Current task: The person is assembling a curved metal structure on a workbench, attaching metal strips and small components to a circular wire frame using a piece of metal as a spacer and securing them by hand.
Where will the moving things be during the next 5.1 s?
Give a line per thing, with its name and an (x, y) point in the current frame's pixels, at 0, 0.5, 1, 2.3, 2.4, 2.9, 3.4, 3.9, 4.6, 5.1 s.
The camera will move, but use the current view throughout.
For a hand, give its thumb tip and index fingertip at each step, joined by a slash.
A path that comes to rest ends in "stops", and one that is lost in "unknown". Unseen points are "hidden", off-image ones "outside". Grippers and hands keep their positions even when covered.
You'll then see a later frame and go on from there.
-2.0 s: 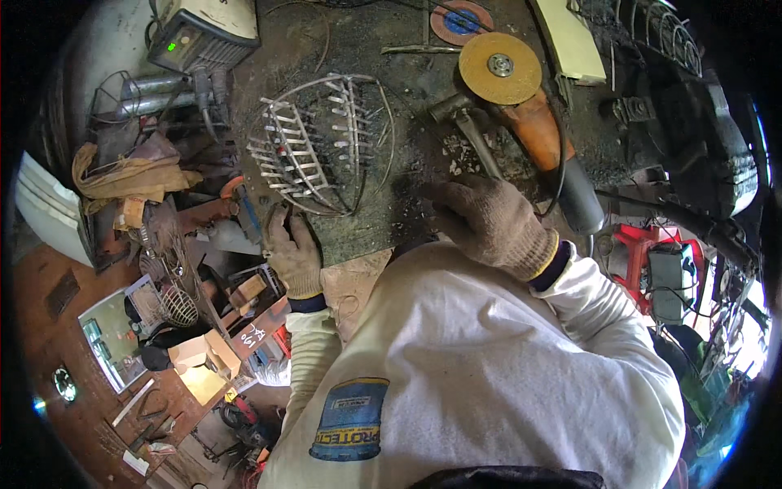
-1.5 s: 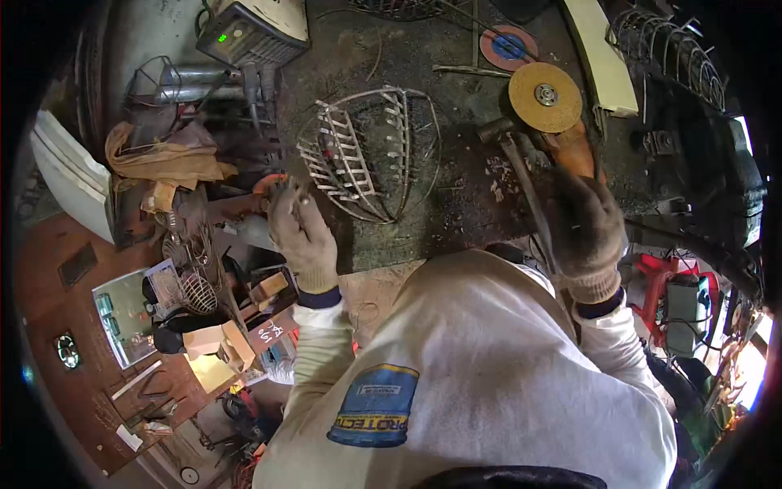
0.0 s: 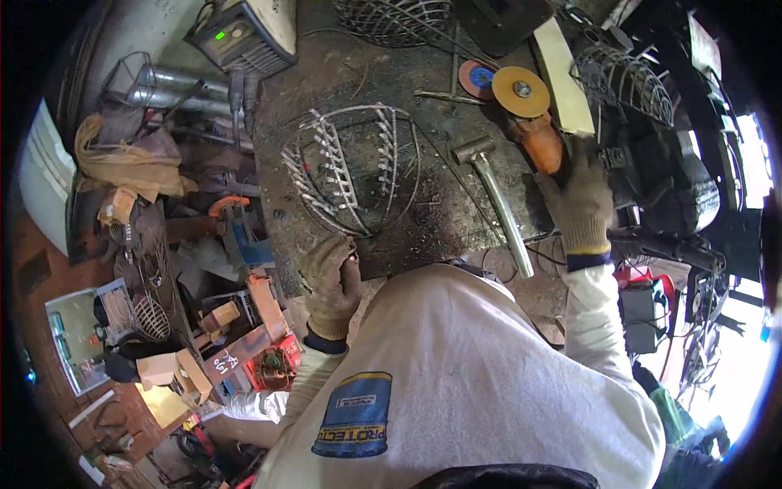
small white chalk-like piece: (352, 257) hidden hidden (328, 283) (319, 289) (298, 298) hidden hidden hidden hidden
left hand: (347, 257)/(347, 245) (357, 255)/(357, 244) (360, 252)/(361, 241) (328, 283)/(326, 275) (319, 288)/(317, 281) (295, 297)/(291, 289) (253, 169)/(250, 159) (314, 122)/(318, 113) (322, 119)/(325, 98) (290, 100)/(288, 90)
right hand: (545, 178)/(572, 141) (550, 205)/(580, 166) (607, 187)/(620, 168) (435, 241)/(445, 219) (429, 248)/(439, 227) (429, 260)/(439, 239) (418, 233)/(411, 219) (423, 243)/(412, 228) (428, 235)/(419, 220) (425, 233)/(417, 217)

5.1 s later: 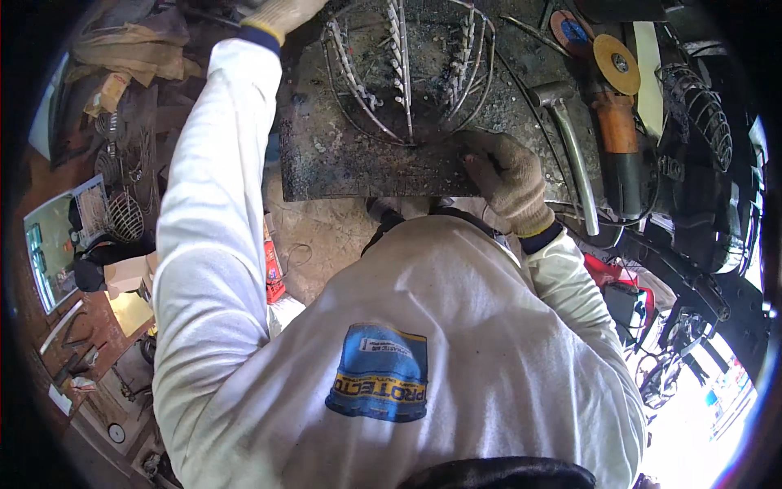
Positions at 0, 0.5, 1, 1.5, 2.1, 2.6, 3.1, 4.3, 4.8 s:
small white chalk-like piece: hidden (417, 169) (442, 89) (423, 3) (417, 10) (404, 10) (409, 10) hidden hidden
left hand: outside (420, 174)/(417, 157) (360, 142)/(357, 122) (358, 147)/(352, 126) (364, 154)/(353, 129) (366, 154)/(355, 130) (372, 160)/(360, 132) (330, 8)/(331, 9) (298, 37)/(295, 32)
right hand: (471, 161)/(466, 141) (426, 191)/(422, 151) (450, 98)/(435, 86) (436, 3)/outside (439, 10)/outside (421, 11)/outside (431, 8)/outside (454, 181)/(457, 152) (469, 184)/(469, 158)

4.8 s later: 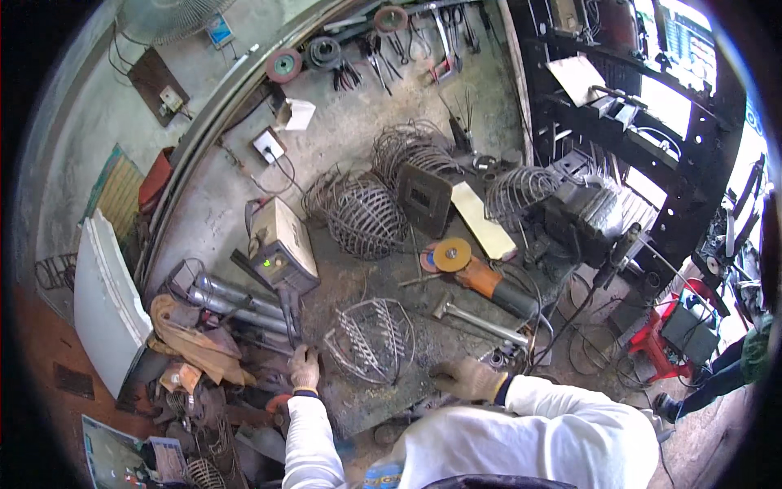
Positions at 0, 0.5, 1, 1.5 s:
left hand: (314, 350)/(311, 347) (321, 376)/(313, 372) (331, 372)/(323, 369) (325, 390)/(321, 386)
right hand: (438, 384)/(433, 372) (434, 392)/(432, 383) (469, 430)/(469, 420) (463, 245)/(467, 233)

